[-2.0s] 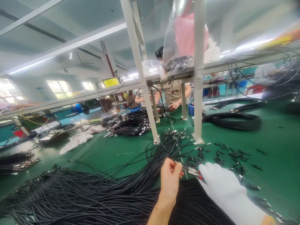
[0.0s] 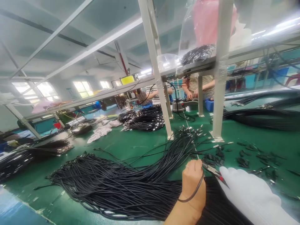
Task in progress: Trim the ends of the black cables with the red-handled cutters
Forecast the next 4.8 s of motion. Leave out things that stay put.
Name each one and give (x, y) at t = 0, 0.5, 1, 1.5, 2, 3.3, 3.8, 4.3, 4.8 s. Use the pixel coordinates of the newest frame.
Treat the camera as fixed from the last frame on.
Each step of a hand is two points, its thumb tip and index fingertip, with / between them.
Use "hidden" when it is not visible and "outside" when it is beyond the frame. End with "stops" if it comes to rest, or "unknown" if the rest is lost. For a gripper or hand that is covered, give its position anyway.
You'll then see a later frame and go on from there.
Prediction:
black cable with connector: (197, 189) (190, 173) (175, 137) (181, 138) (182, 139) (186, 142) stops
left hand: (197, 169)/(207, 165) (199, 161)/(205, 162) (197, 152)/(196, 158) (198, 153)/(198, 158) (199, 154)/(199, 159) (202, 155)/(200, 160) (202, 155)/(201, 160) (199, 155)/(199, 159) (199, 155)/(199, 159)

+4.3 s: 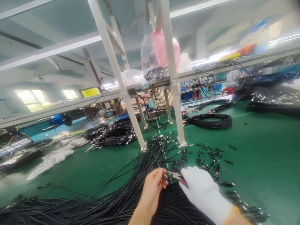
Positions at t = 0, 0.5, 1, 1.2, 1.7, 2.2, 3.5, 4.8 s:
red-handled cutters: (176, 176) (176, 176) (177, 176) (176, 176) (177, 176) (177, 176) (177, 176) (181, 171)
right hand: (184, 178)/(185, 177) (184, 178)/(185, 176) (185, 178)/(184, 175) (184, 178)/(185, 177) (184, 179)/(185, 177) (184, 179)/(184, 176) (184, 180)/(185, 178) (183, 175)/(184, 169)

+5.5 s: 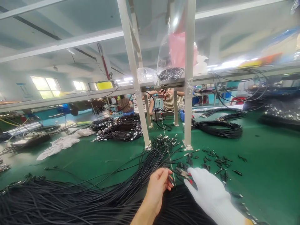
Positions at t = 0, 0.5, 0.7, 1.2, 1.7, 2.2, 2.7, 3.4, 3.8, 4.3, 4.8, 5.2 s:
red-handled cutters: (185, 174) (185, 175) (184, 175) (184, 175) (184, 175) (185, 176) (185, 176) (183, 179) stops
black cable with connector: (159, 154) (160, 155) (159, 154) (160, 155) (159, 155) (160, 155) (160, 155) (156, 154) (151, 150) stops
left hand: (171, 168)/(173, 174) (171, 169)/(173, 174) (171, 168)/(173, 175) (171, 169)/(173, 175) (171, 169)/(173, 175) (172, 169)/(174, 176) (171, 169)/(173, 175) (167, 167)/(169, 169) (168, 166)/(170, 169) (169, 167)/(171, 169) stops
right hand: (188, 178)/(189, 173) (188, 178)/(188, 174) (188, 179)/(188, 175) (188, 179)/(188, 175) (189, 179)/(189, 176) (189, 180)/(189, 174) (189, 179)/(189, 174) (190, 182)/(187, 173) (190, 182)/(188, 174) (190, 181)/(189, 176) (191, 182)/(189, 176) (190, 183)/(191, 181)

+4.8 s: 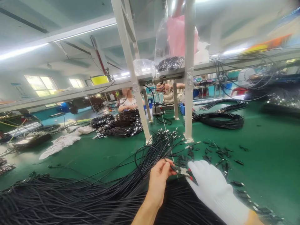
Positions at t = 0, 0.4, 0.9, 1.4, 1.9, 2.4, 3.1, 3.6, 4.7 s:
red-handled cutters: (185, 171) (185, 172) (184, 172) (182, 173) outside outside outside outside outside
black cable with connector: (151, 146) (151, 145) (148, 150) (147, 147) (154, 182) outside outside outside outside
left hand: (172, 161)/(174, 164) (175, 164)/(173, 164) (174, 164)/(172, 167) (175, 163)/(171, 167) outside outside outside outside outside
right hand: (192, 173)/(190, 167) (192, 174)/(193, 172) (190, 174)/(194, 175) (189, 175)/(192, 173) outside outside outside outside outside

